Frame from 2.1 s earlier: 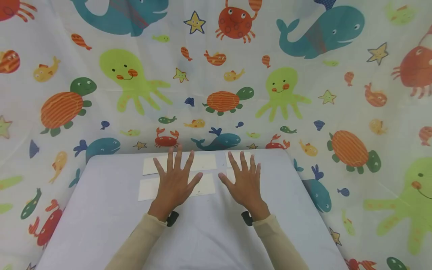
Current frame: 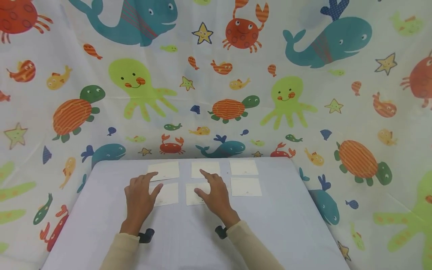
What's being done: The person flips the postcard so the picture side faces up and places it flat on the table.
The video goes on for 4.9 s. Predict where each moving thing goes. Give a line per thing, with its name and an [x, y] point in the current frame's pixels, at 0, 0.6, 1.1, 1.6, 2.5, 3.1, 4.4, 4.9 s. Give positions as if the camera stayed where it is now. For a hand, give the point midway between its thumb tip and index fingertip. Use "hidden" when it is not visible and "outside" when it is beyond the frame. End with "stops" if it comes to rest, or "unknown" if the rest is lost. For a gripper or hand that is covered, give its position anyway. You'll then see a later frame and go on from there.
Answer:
left hand: [154, 180] [149, 187] [146, 188] [144, 191] [139, 193] stops
right hand: [193, 180] [188, 183] [185, 185] [180, 186] [173, 189] [170, 192] stops

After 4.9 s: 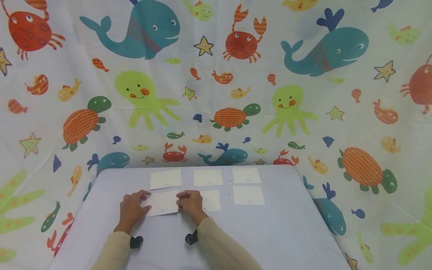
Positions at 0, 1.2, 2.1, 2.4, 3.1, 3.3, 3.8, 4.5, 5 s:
white postcard with black text: [163, 203] [160, 199] [160, 191] [161, 189] [161, 190] [161, 192] [160, 194] [161, 196] [161, 197]
left hand: [145, 202] [136, 198] [136, 194] [136, 193] [136, 194] [136, 195] [136, 198] [136, 200] [137, 202]
right hand: [173, 200] [173, 198] [173, 194] [173, 193] [174, 190] [173, 192] [173, 194] [173, 197] [174, 198]

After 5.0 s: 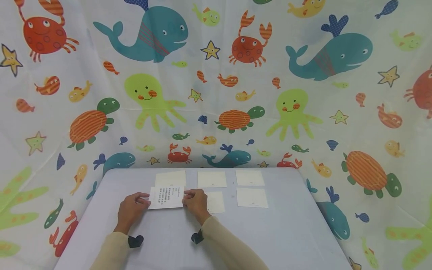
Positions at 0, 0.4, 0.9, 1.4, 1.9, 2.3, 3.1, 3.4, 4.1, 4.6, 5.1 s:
left hand: [142, 201] [144, 202] [144, 203] [144, 202] [154, 199] [160, 197] [177, 199] [182, 201] [187, 204] stops
right hand: [179, 198] [180, 199] [180, 201] [182, 199] [190, 195] [197, 194] [214, 195] [219, 197] [221, 202] stops

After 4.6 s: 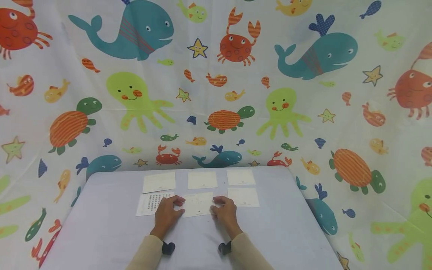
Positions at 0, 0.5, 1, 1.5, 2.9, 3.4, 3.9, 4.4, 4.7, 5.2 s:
red postcard with white characters: [198, 205] [198, 204] [200, 203] [202, 202] [201, 199] [200, 195] [201, 195] [200, 197] stops
left hand: [179, 208] [179, 207] [179, 207] [180, 205] [177, 199] [177, 197] [178, 194] [178, 197] [177, 200] [178, 203]
right hand: [208, 205] [209, 202] [211, 201] [213, 200] [213, 196] [212, 197] [214, 195] [213, 196] [212, 200] [213, 203]

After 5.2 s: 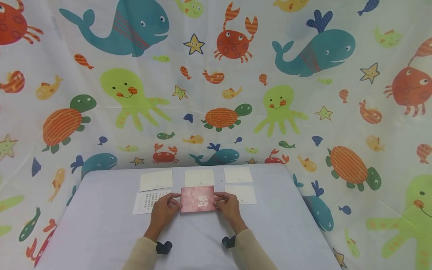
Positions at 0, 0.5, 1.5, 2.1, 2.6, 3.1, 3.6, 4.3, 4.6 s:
left hand: [175, 201] [177, 204] [175, 201] [176, 193] [179, 185] [180, 180] stops
right hand: [210, 201] [210, 202] [210, 200] [209, 191] [207, 182] [207, 179] stops

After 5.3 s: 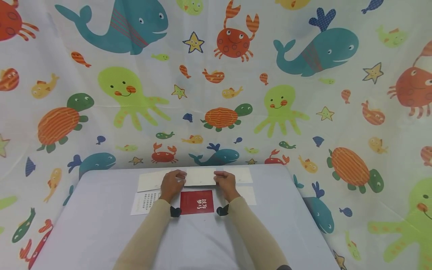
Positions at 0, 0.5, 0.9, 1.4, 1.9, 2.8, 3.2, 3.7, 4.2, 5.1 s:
left hand: [181, 178] [179, 177] [178, 175] [178, 173] [178, 169] [178, 171] [178, 173] [178, 175] [178, 176] [177, 183]

